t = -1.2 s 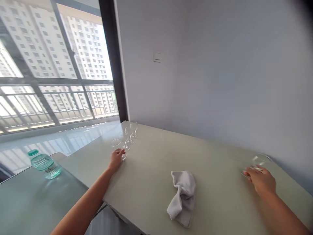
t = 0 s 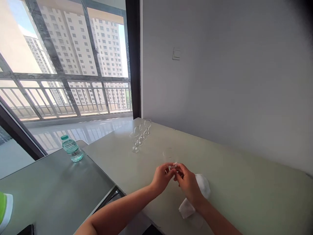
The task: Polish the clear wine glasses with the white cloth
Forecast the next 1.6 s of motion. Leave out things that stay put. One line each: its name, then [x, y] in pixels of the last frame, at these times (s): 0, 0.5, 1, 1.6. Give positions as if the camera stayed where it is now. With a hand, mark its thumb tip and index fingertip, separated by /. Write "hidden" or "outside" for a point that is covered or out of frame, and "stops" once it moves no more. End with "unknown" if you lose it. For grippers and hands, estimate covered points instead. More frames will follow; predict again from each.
white cloth: [198, 193] [198, 199] [206, 206] [236, 201]
clear wine glass: [170, 161] [140, 154] [134, 149] [133, 150]
left hand: [175, 170]/[177, 167] [144, 157]/[144, 157] [136, 154]/[137, 154] [125, 158]/[122, 154]
right hand: [174, 170]/[172, 165] [189, 185]/[184, 184] [201, 188]/[197, 187] [235, 189]/[230, 181]

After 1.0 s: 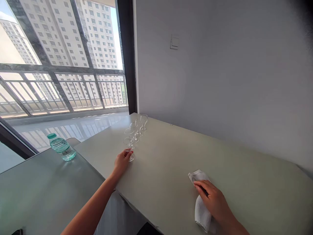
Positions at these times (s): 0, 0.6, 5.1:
white cloth: [202, 202] [232, 197] [209, 207]
left hand: [132, 151]/[132, 151] [120, 156]/[117, 152] unknown
right hand: [198, 185]/[194, 183] [232, 185]/[227, 177] unknown

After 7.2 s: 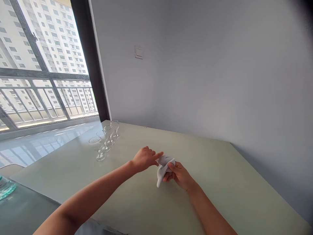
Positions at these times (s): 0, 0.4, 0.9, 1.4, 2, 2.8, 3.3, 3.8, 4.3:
white cloth: [164, 168] [164, 167] [167, 165] [169, 161] [168, 158] [174, 161] [166, 165] [157, 164] [158, 174]
clear wine glass: [162, 161] [167, 160] [170, 161] [165, 160] [163, 161] [178, 155] [159, 152] [154, 150] [153, 151]
left hand: [159, 164]/[161, 155] [160, 163]/[163, 154] [160, 164]/[159, 156] [156, 157]/[156, 164] [163, 168]/[160, 167] [167, 166]/[171, 154] [163, 153]/[159, 147] unknown
right hand: [169, 163]/[164, 171] [172, 158]/[166, 164] [169, 160]/[164, 167] [170, 166]/[168, 167] [168, 160]/[164, 158] [168, 162]/[167, 159] [169, 160]/[167, 161] [161, 170]/[157, 165] [162, 164]/[158, 166]

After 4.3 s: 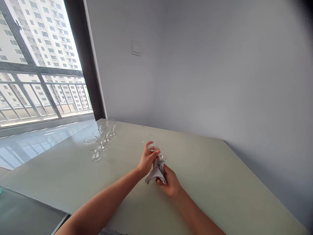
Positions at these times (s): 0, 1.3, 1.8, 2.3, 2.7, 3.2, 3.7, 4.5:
white cloth: [156, 173] [154, 177] [154, 179] [152, 171] [152, 172] [158, 166] [164, 158] [155, 163]
clear wine glass: [93, 148] [93, 148] [93, 148] [93, 148] [94, 148] [101, 147] [153, 151] [154, 155]
clear wine glass: [154, 150] [222, 146] [223, 149] stops
left hand: [159, 151]/[154, 143] [160, 163]/[162, 158] [161, 165]/[162, 158] [113, 153]/[110, 151] [100, 155]/[93, 151] [107, 149]/[106, 147] [150, 154]/[151, 154] [149, 157]/[151, 150]
right hand: [160, 163]/[156, 165] [215, 153]/[215, 154] [217, 156]/[220, 156] [208, 161]/[209, 163] [156, 156]/[160, 158] [166, 154]/[168, 157] [168, 149]/[170, 155] [158, 161]/[156, 161]

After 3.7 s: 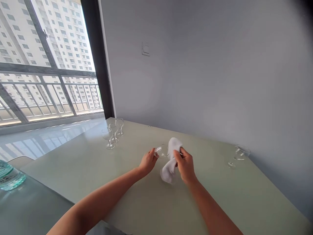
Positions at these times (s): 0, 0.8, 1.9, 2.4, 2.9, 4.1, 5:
white cloth: [171, 161] [161, 166] [162, 164] [174, 160] [162, 165] hidden [154, 166]
clear wine glass: [159, 152] [160, 156] [161, 155] [165, 161] [159, 162] [160, 150] [145, 149]
left hand: [156, 155]/[157, 155] [155, 158]/[158, 151] [157, 160]/[159, 155] [159, 165]/[163, 170] [155, 166]/[152, 171] [160, 157]/[162, 153] [153, 151]/[151, 155]
right hand: [175, 151]/[178, 158] [164, 163]/[162, 163] [164, 163]/[161, 159] [181, 163]/[176, 168] [156, 164]/[155, 158] unknown

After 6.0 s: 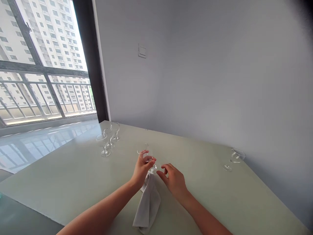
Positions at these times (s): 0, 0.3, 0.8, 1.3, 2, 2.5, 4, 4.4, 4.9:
white cloth: [148, 206] [148, 206] [148, 206] [148, 206] [148, 206] [148, 193] [166, 172] [174, 179] [176, 181]
clear wine glass: [147, 157] [166, 164] [218, 159] [225, 155] [223, 159] stops
clear wine glass: [103, 144] [103, 144] [103, 144] [103, 144] [103, 144] [106, 143] [164, 162] [162, 172] [163, 173]
left hand: [154, 159]/[149, 152] [164, 172]/[159, 157] [158, 167]/[157, 160] [158, 167]/[158, 161] [110, 147]/[99, 148] [112, 146]/[105, 143] [160, 166]/[162, 155] [160, 162]/[163, 175] [164, 174]/[161, 182]
right hand: [158, 172]/[159, 171] [161, 170]/[160, 174] [209, 163]/[208, 166] [216, 160]/[215, 162] [184, 169]/[183, 171] [147, 181]/[151, 186] [164, 164]/[161, 162] [172, 176]/[167, 173] [174, 179]/[168, 173]

